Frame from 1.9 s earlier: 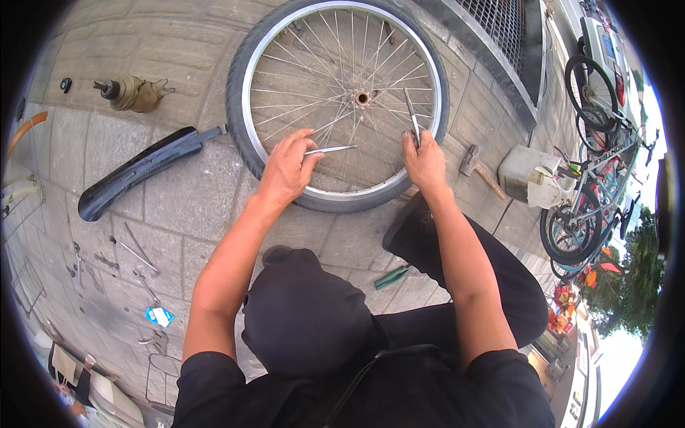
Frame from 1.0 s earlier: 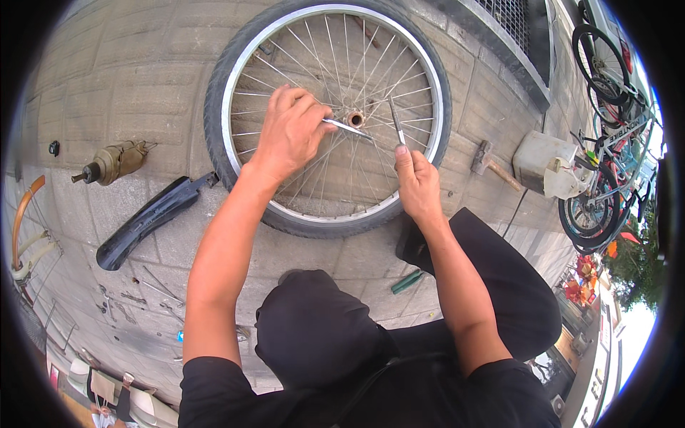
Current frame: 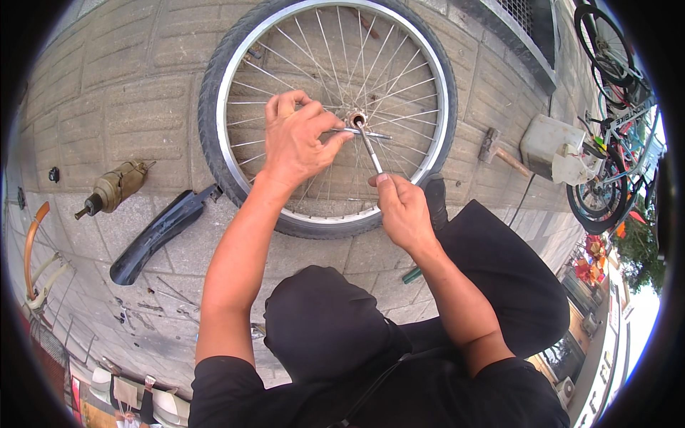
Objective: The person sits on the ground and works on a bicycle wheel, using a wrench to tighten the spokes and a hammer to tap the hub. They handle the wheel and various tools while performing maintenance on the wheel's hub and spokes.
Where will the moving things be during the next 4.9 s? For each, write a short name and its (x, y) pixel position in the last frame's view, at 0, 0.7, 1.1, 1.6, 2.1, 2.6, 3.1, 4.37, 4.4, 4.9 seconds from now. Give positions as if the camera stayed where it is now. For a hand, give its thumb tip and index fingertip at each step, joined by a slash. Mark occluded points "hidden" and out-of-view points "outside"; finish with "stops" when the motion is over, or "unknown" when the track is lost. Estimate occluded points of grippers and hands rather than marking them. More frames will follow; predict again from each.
shiny steel punch: (361, 133) (358, 132) (356, 125) (369, 131) (361, 121) (366, 126) (338, 157) (255, 325) (255, 321) (231, 342)
steel punch with dark tip: (370, 150) (365, 146) (362, 141) (373, 148) (364, 140) (364, 143) (386, 162) (234, 287) stops
left hand: (348, 138)/(337, 125) (344, 137)/(334, 127) (341, 129)/(333, 120) (352, 133)/(343, 124) (344, 125)/(335, 116) (351, 134)/(343, 124) (329, 164)/(317, 152) (262, 327)/(263, 323) (262, 323)/(264, 320) (238, 348)/(245, 345)
right hand: (383, 177)/(374, 186) (369, 170)/(361, 184) (365, 162)/(359, 176) (381, 170)/(376, 182) (371, 160)/(364, 179) (372, 166)/(372, 181) (384, 215)/(380, 218) (283, 323)/(277, 312) (289, 316)/(284, 304) (432, 399)/(434, 392)

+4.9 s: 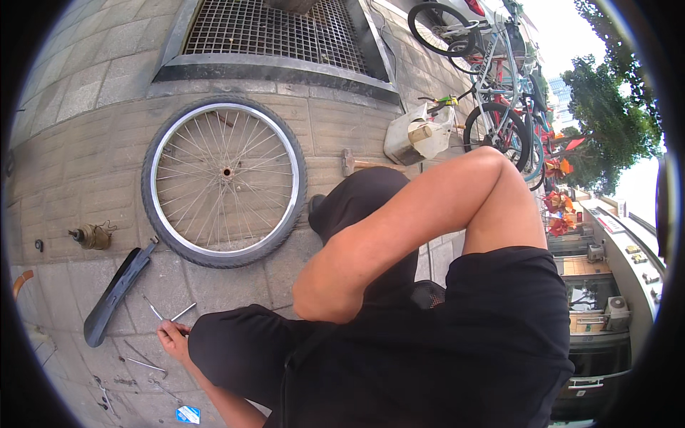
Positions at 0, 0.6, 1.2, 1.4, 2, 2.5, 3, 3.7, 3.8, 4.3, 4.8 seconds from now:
shiny steel punch: (158, 316) (243, 316) (247, 351) (242, 365) (280, 394) (259, 383) (243, 375) (238, 280) (240, 281) (238, 280) (242, 289)
left hand: (164, 321)/(173, 325) (297, 348)/(297, 350) (336, 409)/(323, 366) (289, 424)/(311, 391) (331, 412)/(319, 408) outside outside/(242, 422) (234, 297)/(238, 310) (239, 300)/(242, 312) (231, 295)/(231, 302) (229, 327)/(226, 326)
right hand: (339, 301)/(342, 297) (445, 289)/(444, 285) (452, 274)/(454, 274) (449, 274)/(453, 272) (461, 301)/(459, 305) (455, 305)/(459, 306) (462, 322)/(455, 326) (212, 160)/(217, 172) (214, 154)/(217, 164) (232, 169)/(238, 173) (229, 192)/(239, 192)

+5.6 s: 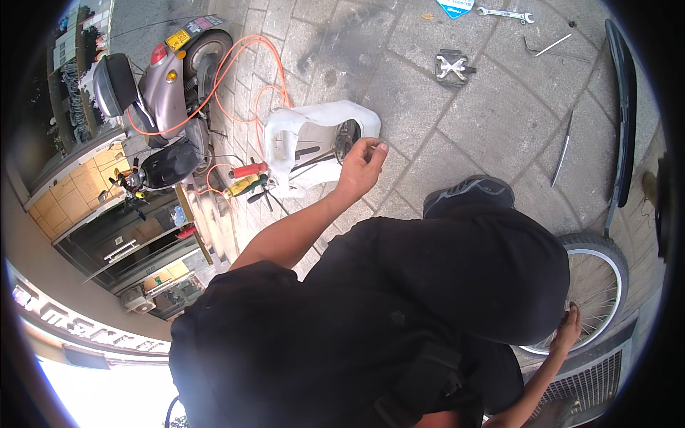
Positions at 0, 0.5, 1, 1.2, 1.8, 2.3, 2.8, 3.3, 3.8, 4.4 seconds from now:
green-handled screwdriver: (255, 187) (255, 187) (258, 203) (248, 207) (201, 235) (458, 261) (530, 304) (511, 314) (515, 323) (552, 364)
long pliers with dark handles: hidden hidden hidden hidden hidden hidden hidden hidden (333, 149) (534, 249)
left hand: (384, 147)/(380, 147) (347, 166)/(335, 155) (245, 221)/(239, 212) (233, 226)/(227, 219) (181, 266)/(191, 261) (379, 283)/(396, 267) (436, 226)/(440, 208) (342, 168)/(343, 164) (340, 159)/(334, 155) (522, 258)/(522, 248)
right hand: (576, 306)/(573, 301) (581, 323)/(581, 312) (560, 330)/(558, 324) (554, 330)/(552, 325) (549, 333)/(547, 329) (498, 330)/(506, 308) (517, 304)/(515, 299) (495, 317)/(494, 317) (503, 322)/(500, 323) (548, 364)/(544, 362)

